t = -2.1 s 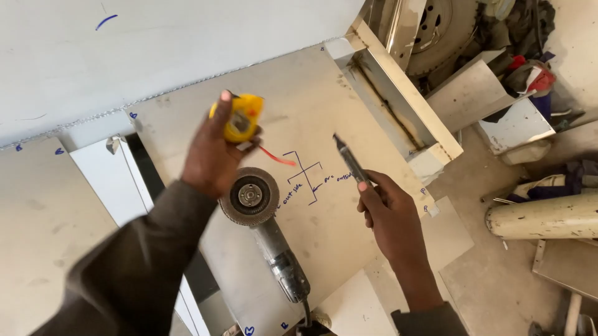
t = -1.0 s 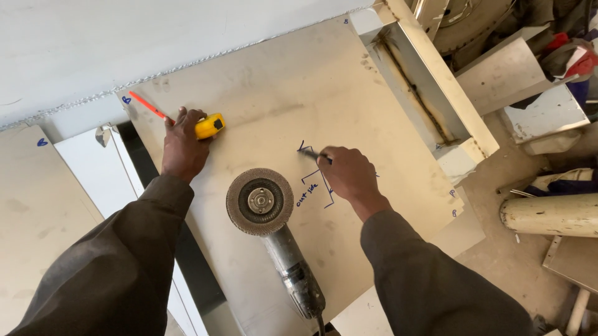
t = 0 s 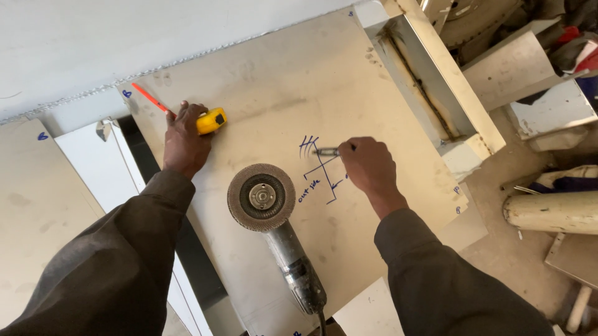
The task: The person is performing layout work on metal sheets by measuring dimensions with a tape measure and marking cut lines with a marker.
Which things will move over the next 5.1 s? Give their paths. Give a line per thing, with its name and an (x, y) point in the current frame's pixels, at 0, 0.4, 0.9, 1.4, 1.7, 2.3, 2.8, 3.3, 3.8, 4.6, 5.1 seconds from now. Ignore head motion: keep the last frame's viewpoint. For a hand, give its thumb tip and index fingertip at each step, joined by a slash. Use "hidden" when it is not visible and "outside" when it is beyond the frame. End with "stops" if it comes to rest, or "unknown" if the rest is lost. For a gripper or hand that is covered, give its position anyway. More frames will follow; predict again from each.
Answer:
yellow tape measure: (211, 120) (216, 125) stops
blue marker pen: (330, 151) (373, 127) (337, 81) (350, 97) (350, 170) (365, 149) (285, 82) (282, 82) (297, 88) (319, 130) (285, 105)
blue marker cap: hidden (390, 150) (347, 110) hidden hidden hidden hidden hidden hidden hidden hidden
left hand: (216, 130)/(206, 112) (210, 138)/(210, 115) (213, 145)/(215, 114) (213, 142)/(216, 115) (212, 140)/(213, 113) (211, 140)/(213, 113) (211, 144)/(213, 112) (210, 145)/(212, 112) (209, 143)/(212, 112) (211, 142)/(212, 112) (214, 140)/(212, 113)
right hand: (347, 149)/(343, 164) (383, 110)/(381, 116) (344, 76)/(337, 77) (347, 93)/(346, 93) (345, 165)/(343, 173) (361, 145)/(354, 150) (282, 76)/(278, 80) (278, 77)/(275, 78) (293, 83)/(289, 85) (317, 126)/(310, 130) (280, 102)/(277, 100)

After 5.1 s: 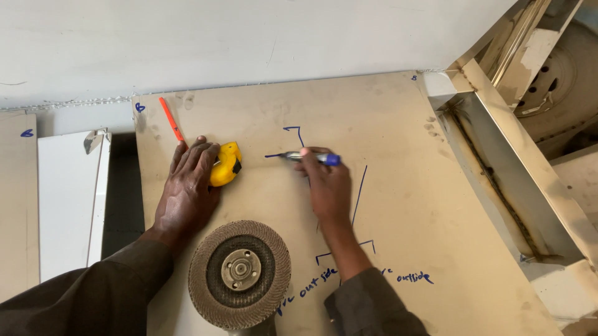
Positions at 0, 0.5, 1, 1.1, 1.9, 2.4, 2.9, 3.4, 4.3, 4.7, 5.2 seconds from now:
yellow tape measure: (226, 164) (226, 164) (226, 163) (227, 163) (216, 152) (182, 204) hidden hidden hidden outside hidden
blue marker pen: (309, 157) (365, 161) (296, 158) (295, 159) outside hidden hidden hidden hidden hidden hidden
left hand: (213, 181)/(219, 148) (210, 182)/(218, 148) (212, 179)/(217, 148) (213, 179)/(219, 148) (218, 167)/(212, 143) (218, 238)/(174, 208) unknown
right hand: (303, 151)/(302, 150) (364, 156)/(357, 155) (288, 155)/(286, 153) (290, 155)/(287, 155) outside unknown

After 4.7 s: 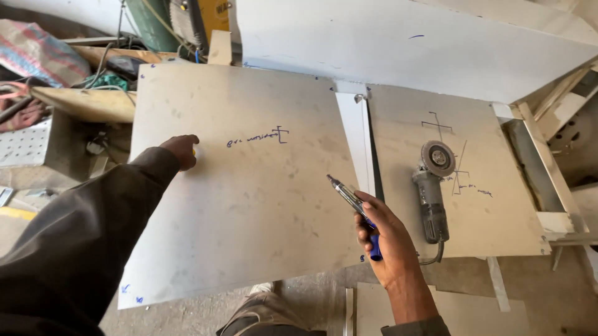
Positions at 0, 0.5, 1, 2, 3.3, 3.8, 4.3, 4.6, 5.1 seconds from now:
blue marker pen: (351, 198) (292, 199) (284, 138) (225, 167) (252, 175) (247, 161) (249, 156) (257, 164) (255, 202)
blue marker cap: (375, 247) (314, 251) hidden hidden hidden hidden hidden hidden hidden
left hand: (187, 159)/(197, 142) (196, 175)/(203, 153) (187, 183)/(199, 157) (181, 177)/(196, 157) stops
right hand: (364, 206)/(356, 196) (298, 212)/(296, 206) (289, 144)/(287, 136) (231, 174)/(231, 165) (258, 188)/(254, 175) (252, 172)/(251, 161) (254, 166)/(254, 157) (261, 172)/(262, 163) (259, 214)/(260, 203)

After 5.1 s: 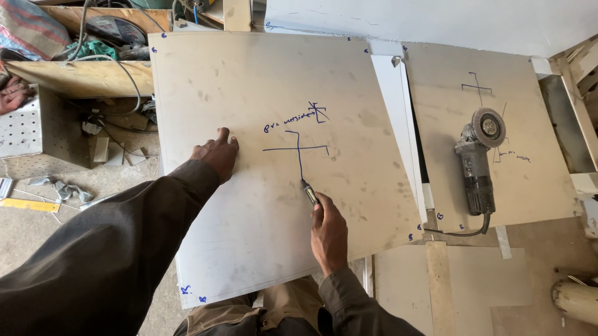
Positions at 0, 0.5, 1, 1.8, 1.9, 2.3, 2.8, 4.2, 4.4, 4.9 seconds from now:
yellow tape measure: hidden hidden hidden (308, 183) (308, 177) (310, 176) (316, 174) (401, 150) (407, 141) (393, 139)
blue marker pen: (310, 193) (299, 198) (319, 192) (327, 168) (325, 160) (326, 168) (330, 170) (444, 185) (442, 179) (442, 175)
blue marker cap: hidden hidden hidden (345, 240) (360, 226) (385, 158) (361, 168) (442, 201) (446, 194) (447, 192)
left hand: (222, 168)/(231, 144) (222, 169)/(232, 143) (231, 169)/(232, 143) (333, 173)/(334, 168) (336, 165)/(333, 163) (339, 177)/(334, 174) (326, 190)/(325, 183) (417, 163)/(409, 157) (432, 132)/(422, 133) (420, 114)/(403, 125)
right hand: (318, 206)/(315, 193) (309, 215)/(302, 201) (330, 214)/(320, 201) (354, 191)/(342, 187) (375, 189)/(358, 193) (381, 176)/(386, 154) (376, 184)/(354, 162) (445, 206)/(451, 209) (451, 196)/(461, 196) (455, 190)/(466, 185)

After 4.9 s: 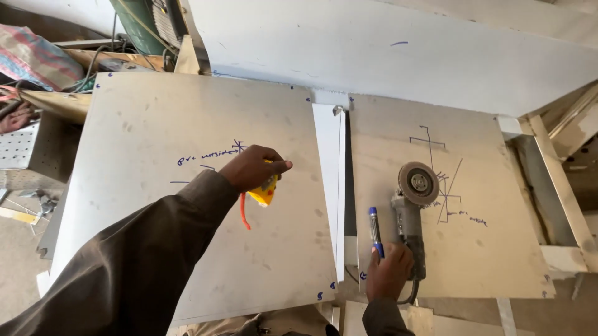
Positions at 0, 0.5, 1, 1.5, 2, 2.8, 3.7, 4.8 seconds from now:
yellow tape measure: (264, 187) (294, 216) (209, 266) outside outside outside outside hidden
left hand: (291, 164)/(283, 173) (316, 186)/(300, 192) (197, 256)/(199, 248) (122, 261)/(129, 261) (34, 228)/(11, 239) (12, 322)/(26, 317) outside unknown
right hand: (374, 248)/(385, 244) (298, 214)/(299, 189) (212, 250)/(214, 257) (84, 318)/(84, 310) outside outside outside (214, 314)/(227, 311)

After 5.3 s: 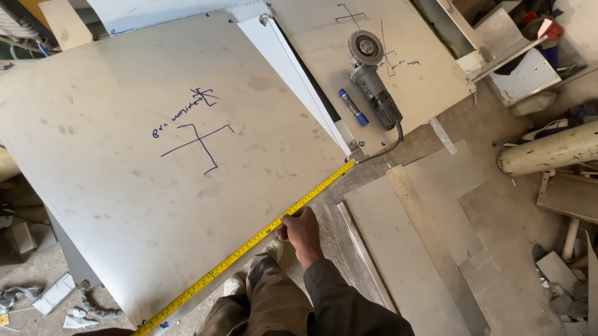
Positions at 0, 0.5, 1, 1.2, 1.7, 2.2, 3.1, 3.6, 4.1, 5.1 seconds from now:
right hand: (284, 218)/(289, 216) (278, 222)/(286, 222) (279, 223)/(286, 235) (272, 222)/(272, 233) (272, 224)/(276, 233) (270, 227)/(281, 233) stops

